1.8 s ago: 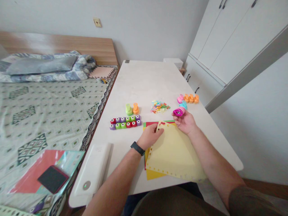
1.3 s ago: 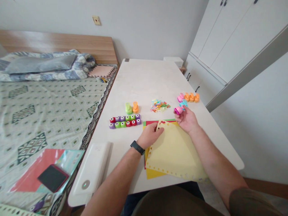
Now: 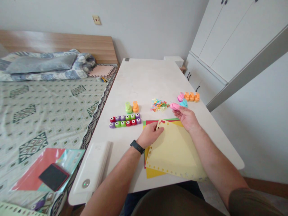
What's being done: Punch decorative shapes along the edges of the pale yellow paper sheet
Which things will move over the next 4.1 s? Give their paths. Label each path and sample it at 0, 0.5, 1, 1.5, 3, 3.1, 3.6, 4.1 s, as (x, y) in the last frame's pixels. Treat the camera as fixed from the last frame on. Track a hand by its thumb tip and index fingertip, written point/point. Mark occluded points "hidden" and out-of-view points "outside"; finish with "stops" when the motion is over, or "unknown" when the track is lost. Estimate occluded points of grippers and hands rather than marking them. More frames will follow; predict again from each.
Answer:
pale yellow paper sheet: (173, 149) (173, 150) (174, 150) (178, 151) (178, 152) (178, 153) (176, 155) (174, 156)
pink lever craft punch: (176, 106) (177, 106) (178, 105) (199, 101) (190, 104) stops
right hand: (178, 107)/(178, 107) (180, 107)/(178, 105) (182, 106)/(181, 103) (199, 99)/(198, 99) (190, 99)/(192, 99) (188, 96)/(190, 94) (130, 105)/(134, 100) (124, 109)/(127, 105)

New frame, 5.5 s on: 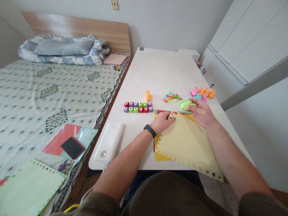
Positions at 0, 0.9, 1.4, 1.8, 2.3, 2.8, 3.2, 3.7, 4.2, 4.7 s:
pale yellow paper sheet: (188, 142) (185, 136) stops
light green lever craft punch: (186, 106) (187, 107) (185, 110) (185, 112) (184, 112) (184, 112) (184, 112) (185, 111) (190, 104) (190, 104)
right hand: (189, 107)/(190, 101) (189, 105)/(185, 103) (187, 109)/(183, 106) (186, 112)/(182, 108) (185, 112)/(182, 108) (183, 112)/(181, 108) (183, 112)/(181, 108) (183, 112)/(181, 107) (190, 103)/(189, 101) (190, 102)/(190, 101)

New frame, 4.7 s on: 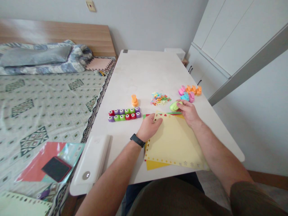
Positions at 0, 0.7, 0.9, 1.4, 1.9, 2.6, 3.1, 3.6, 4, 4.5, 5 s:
light green lever craft punch: (176, 106) (184, 101) (186, 101) (194, 99) (198, 100) (198, 98) stops
orange lever craft punch: (135, 101) (135, 101) (135, 101) (135, 101) (135, 101) (135, 101) (135, 101) (135, 101) (134, 101) (145, 94) (175, 108)
right hand: (177, 104)/(177, 102) (188, 97)/(186, 99) (191, 97)/(188, 99) (197, 94)/(193, 96) (199, 96)/(194, 97) (199, 97)/(199, 95) (195, 94)/(199, 92) (157, 92)/(160, 87) (129, 100)/(135, 98) (143, 93)/(149, 92) (176, 109)/(173, 103)

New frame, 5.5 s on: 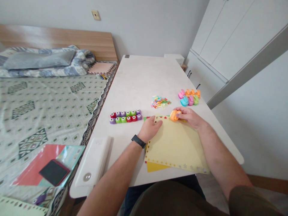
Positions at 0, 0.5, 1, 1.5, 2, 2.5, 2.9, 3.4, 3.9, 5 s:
orange lever craft punch: (175, 115) (175, 119) (175, 119) (175, 120) (175, 120) (175, 120) (175, 118) (180, 110) (180, 107) (203, 101)
left hand: (162, 122)/(161, 123) (163, 122)/(161, 123) (163, 122)/(161, 123) (163, 122)/(162, 123) (163, 122)/(162, 123) (164, 122)/(163, 123) (164, 122)/(163, 123) (164, 122)/(162, 123) (170, 130)/(169, 131) (168, 127)/(165, 131)
right hand: (176, 115)/(174, 111) (176, 118)/(173, 115) (176, 118)/(174, 116) (176, 119)/(174, 116) (175, 119)/(173, 115) (174, 119)/(173, 115) (175, 117)/(173, 113) (181, 108)/(180, 106) (181, 107)/(181, 104) (204, 99)/(203, 102)

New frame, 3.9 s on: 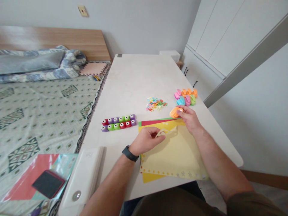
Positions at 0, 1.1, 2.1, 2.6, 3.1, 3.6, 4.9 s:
orange lever craft punch: (176, 112) (200, 103) (198, 100) stops
left hand: (165, 137)/(165, 138) (164, 134)/(160, 138) (163, 134)/(159, 139) (163, 136)/(160, 140) (164, 139)/(160, 143) (164, 138)/(159, 142) (156, 126)/(155, 127)
right hand: (177, 111)/(177, 107) (202, 100)/(201, 102) (197, 100)/(199, 98) (199, 95)/(202, 92) (163, 117)/(161, 117) (160, 113)/(159, 116) (170, 121)/(169, 119)

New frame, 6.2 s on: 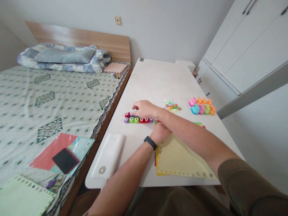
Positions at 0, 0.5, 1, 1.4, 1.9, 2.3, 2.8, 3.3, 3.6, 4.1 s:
pale yellow paper sheet: hidden hidden (182, 153) (189, 149) stops
small red button punch: (127, 115) (126, 114) (135, 105) (176, 113) (186, 123) (186, 123) (186, 125) stops
right hand: (133, 114)/(133, 111) (127, 115)/(127, 113) (138, 105)/(140, 104) (177, 115)/(178, 112) (187, 127)/(182, 121) (187, 127)/(183, 121) (187, 130)/(182, 123) (185, 131)/(180, 125) (185, 131)/(181, 126) (187, 130)/(182, 125)

